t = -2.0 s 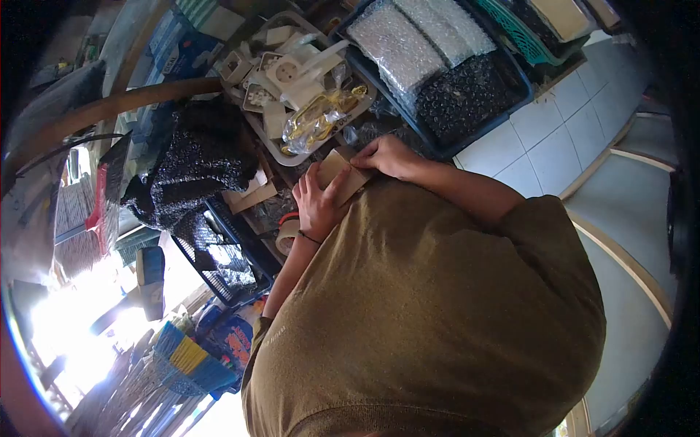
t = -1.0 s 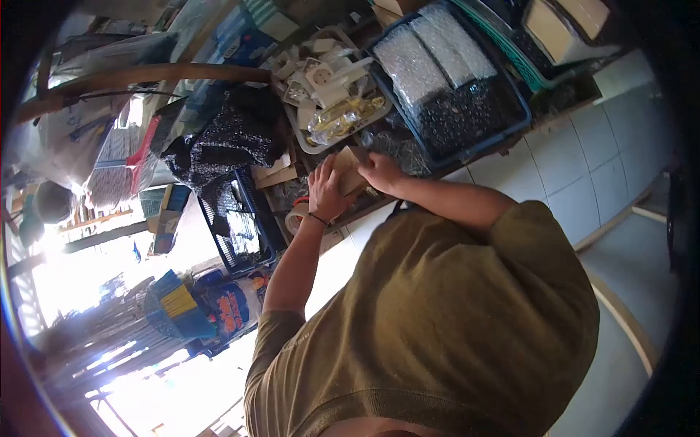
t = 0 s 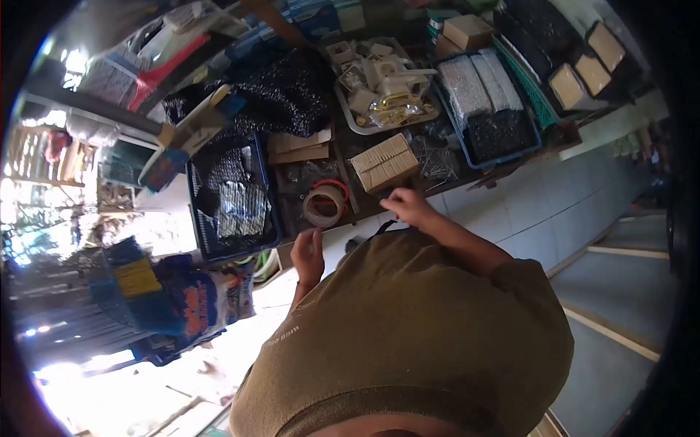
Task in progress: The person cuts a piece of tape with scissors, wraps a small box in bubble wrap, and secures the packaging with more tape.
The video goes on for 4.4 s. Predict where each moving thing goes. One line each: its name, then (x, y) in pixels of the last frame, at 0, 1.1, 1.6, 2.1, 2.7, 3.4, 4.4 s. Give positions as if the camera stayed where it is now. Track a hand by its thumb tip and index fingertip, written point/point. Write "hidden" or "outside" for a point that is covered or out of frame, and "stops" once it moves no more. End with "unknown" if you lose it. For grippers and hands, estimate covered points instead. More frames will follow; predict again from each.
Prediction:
roll of clear tape: (324, 206) (308, 209) (325, 218) (324, 245) (321, 264) (334, 254) (352, 248)
red-handled scissors: (329, 191) (329, 191) (329, 191) (329, 191) (318, 203) (378, 183) (396, 186)
left hand: (317, 234)/(316, 231) (290, 234)/(284, 228) (306, 215)/(305, 214) (296, 236)/(293, 234) (287, 244)/(287, 244) (306, 228)/(307, 227) (330, 219)/(330, 216)
right hand: (382, 202)/(388, 205) (309, 213)/(314, 210) (332, 222)/(334, 216) (316, 236)/(326, 233) (322, 207)/(319, 191) (379, 194)/(369, 181) (395, 210)/(396, 179)

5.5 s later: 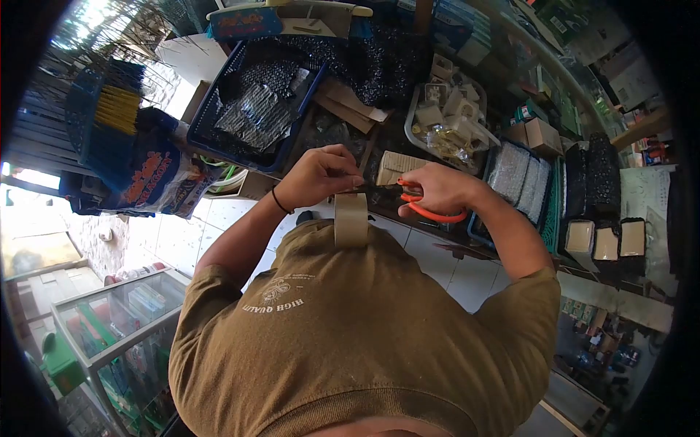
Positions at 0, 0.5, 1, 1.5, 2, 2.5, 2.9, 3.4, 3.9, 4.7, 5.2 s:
roll of clear tape: (351, 221) (350, 222) (351, 223) (351, 227) (348, 230) (343, 224) (333, 218) (323, 207) (318, 218) (318, 210) (323, 196)
red-handled scissors: (413, 198) (412, 199) (412, 200) (412, 195) (410, 191) (421, 182) (375, 220) (350, 190) (329, 171) (325, 158) (325, 158)
piece of clear tape: hidden hidden hidden (354, 188) (348, 181) (341, 167) (329, 170) (322, 161) (311, 177) (301, 168) (301, 154)
left hand: (357, 184)/(358, 180) (356, 187)/(357, 182) (357, 188)/(360, 185) (356, 178)/(356, 180) (342, 163)/(355, 167) (338, 181)/(345, 158) (325, 193)/(333, 161) (313, 176)/(320, 151) (306, 189)/(312, 167) (297, 179)/(299, 157) (308, 178)/(303, 145)
right hand: (401, 216)/(419, 192) (401, 217)/(421, 195) (401, 219)/(423, 194) (405, 219)/(427, 192) (403, 214)/(422, 189) (401, 199)/(423, 190) (361, 214)/(377, 220) (348, 196)/(358, 189) (334, 178)/(342, 164) (312, 198)/(314, 203) (319, 192)/(317, 191)

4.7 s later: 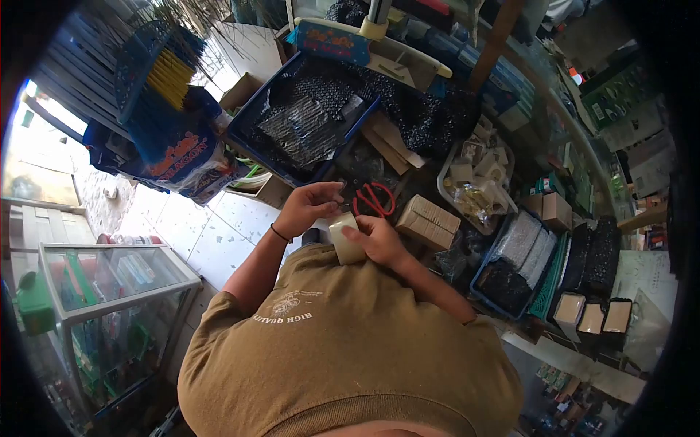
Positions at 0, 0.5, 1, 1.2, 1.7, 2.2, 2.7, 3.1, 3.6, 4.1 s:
roll of clear tape: (347, 239) (355, 228) (360, 219) (362, 218) (361, 215) (368, 204) (379, 195) stops
piece of clear tape: (341, 196) (346, 184) (350, 177) (346, 179) (342, 176) (324, 182) (324, 182) (335, 190) (367, 196) (405, 226)
left hand: (336, 206)/(342, 185) (347, 208)/(350, 176) (349, 204)/(352, 169) (348, 205)/(347, 170) (344, 204)/(342, 168) (315, 189)/(320, 173) (311, 187)/(318, 174) (326, 197)/(335, 182) (355, 202)/(365, 188) (394, 235)/(404, 220)
right hand: (346, 228)/(344, 231) (354, 224)/(351, 222) (360, 224)/(358, 218) (362, 225)/(360, 219) (361, 220)/(360, 217) (359, 219)/(366, 212) (365, 212)/(371, 206) (365, 214)/(371, 206) (378, 204)/(376, 201) (408, 228)/(403, 226)

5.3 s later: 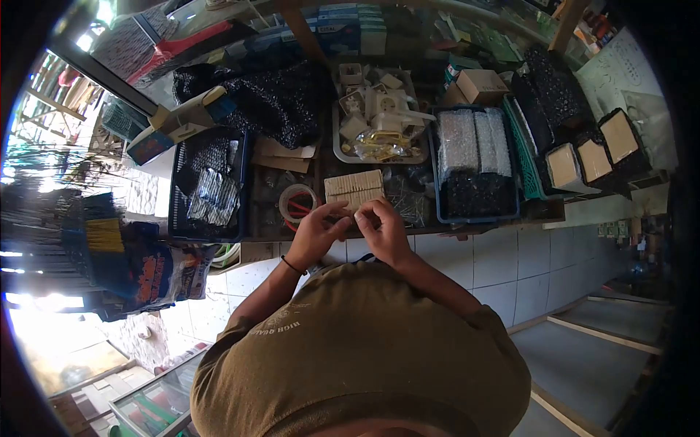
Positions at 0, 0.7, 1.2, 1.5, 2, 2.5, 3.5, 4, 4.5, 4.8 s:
small cardboard box: (354, 191) (354, 191) (354, 191) (354, 191) (358, 192) (356, 192) (354, 207) (353, 199) (354, 201) (369, 200)
piece of clear tape: (352, 214) (380, 225) (383, 217) (386, 213) (407, 193) (404, 202) (415, 207) (415, 213) (388, 199) (402, 196)
left hand: (348, 224)/(345, 206) (376, 226)/(374, 224) (373, 213)/(372, 206) (376, 216)/(377, 204) (353, 202)/(342, 171) (348, 218)/(351, 171) (329, 207)/(344, 199) (328, 207)/(354, 201) (367, 212)/(354, 197) (350, 204)/(351, 179)
right hand: (358, 216)/(362, 214) (382, 234)/(385, 227) (396, 216)/(389, 211) (390, 204)/(387, 208) (408, 181)/(405, 184) (408, 188)/(404, 190) (422, 199)/(417, 196) (423, 205)/(417, 202) (386, 205)/(387, 194) (405, 193)/(406, 186)

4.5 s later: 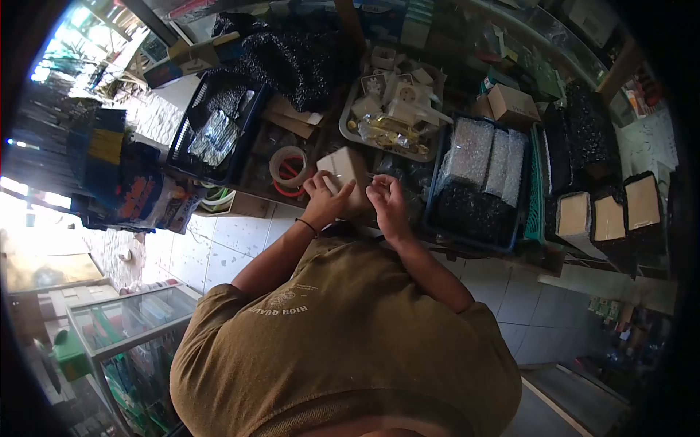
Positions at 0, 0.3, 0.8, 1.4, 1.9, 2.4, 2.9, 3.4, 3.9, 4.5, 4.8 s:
small cardboard box: (346, 180) (359, 180) (362, 184) (353, 171) (353, 171) (342, 166) (345, 172) (346, 175) (347, 176) stops
piece of clear tape: (374, 185) (390, 187) (413, 190) (388, 169) (387, 168) (388, 167) (388, 165) (384, 165) (384, 166) (387, 171) (384, 172)
left hand: (350, 192)/(344, 174) (334, 177)/(342, 154) (336, 194)/(373, 173) (344, 191)/(358, 153) (352, 190)/(365, 153) (327, 180)/(332, 137) (329, 191)/(348, 144) (317, 172)/(327, 151) (323, 172)/(324, 159) (364, 192)/(380, 161) (364, 192)/(377, 163)
right hand: (369, 190)/(376, 180) (394, 185)/(399, 178) (417, 193)/(412, 192) (402, 162)/(391, 167) (400, 165)/(391, 169) (391, 168)/(399, 164) (394, 160)/(402, 158) (390, 158)/(397, 157) (391, 159)/(396, 160) (401, 164)/(399, 168) (391, 171)/(389, 174)

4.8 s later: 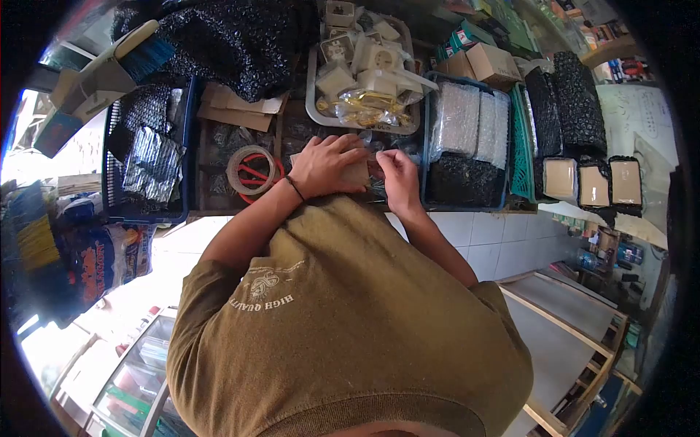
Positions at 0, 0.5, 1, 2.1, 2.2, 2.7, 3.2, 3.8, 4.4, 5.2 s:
small cardboard box: (339, 173) (339, 171) (339, 171) (348, 169) (348, 169) (355, 163) (355, 162) (353, 164) (352, 166) (357, 168)
right hand: (380, 154)/(377, 157) (372, 157)/(376, 165) (370, 157)/(375, 164) (364, 161)/(379, 163) (365, 161)/(375, 164) (375, 159)/(372, 162) (371, 161)/(365, 162) (363, 152)/(363, 163) (363, 153)/(360, 160) (372, 162)/(367, 175)

